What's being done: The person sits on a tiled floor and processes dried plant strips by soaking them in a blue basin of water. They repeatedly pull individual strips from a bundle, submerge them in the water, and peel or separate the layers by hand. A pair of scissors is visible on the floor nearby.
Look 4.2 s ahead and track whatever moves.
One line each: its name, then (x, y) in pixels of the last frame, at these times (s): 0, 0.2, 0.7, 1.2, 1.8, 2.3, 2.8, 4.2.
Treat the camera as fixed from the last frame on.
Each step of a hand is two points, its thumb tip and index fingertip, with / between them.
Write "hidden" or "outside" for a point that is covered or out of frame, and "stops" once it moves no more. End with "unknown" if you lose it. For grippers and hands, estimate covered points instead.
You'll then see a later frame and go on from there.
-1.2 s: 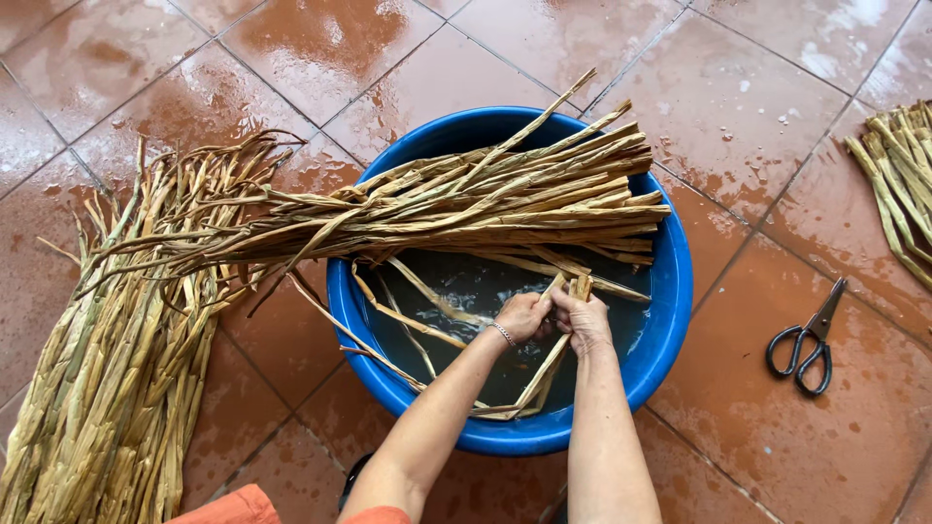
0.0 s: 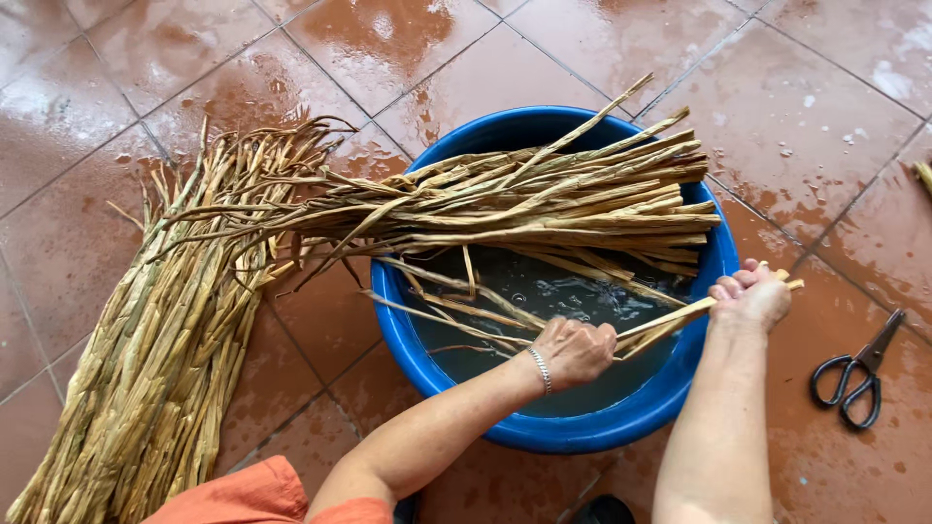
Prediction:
small bunch of dried plant strips: (638, 335) (629, 336) (577, 355) (569, 395) (560, 392) (562, 404) (570, 378) (559, 360)
single dried plant strip: hidden hidden hidden (461, 245) (513, 297) (480, 257) (497, 241) hidden
left hand: (609, 342)/(598, 342) (573, 345)/(561, 349) (446, 311)/(442, 311) (531, 252)/(539, 238) (508, 339)/(511, 332) (562, 294)/(554, 285) (585, 289)/(583, 295) (452, 329)/(453, 324)
right hand: (755, 262)/(744, 265) (810, 267)/(798, 269) (709, 255)/(695, 270) (616, 287)/(620, 287) (624, 281)/(630, 282) (593, 293)/(592, 285) (591, 283)/(586, 283) (652, 262)/(654, 277)

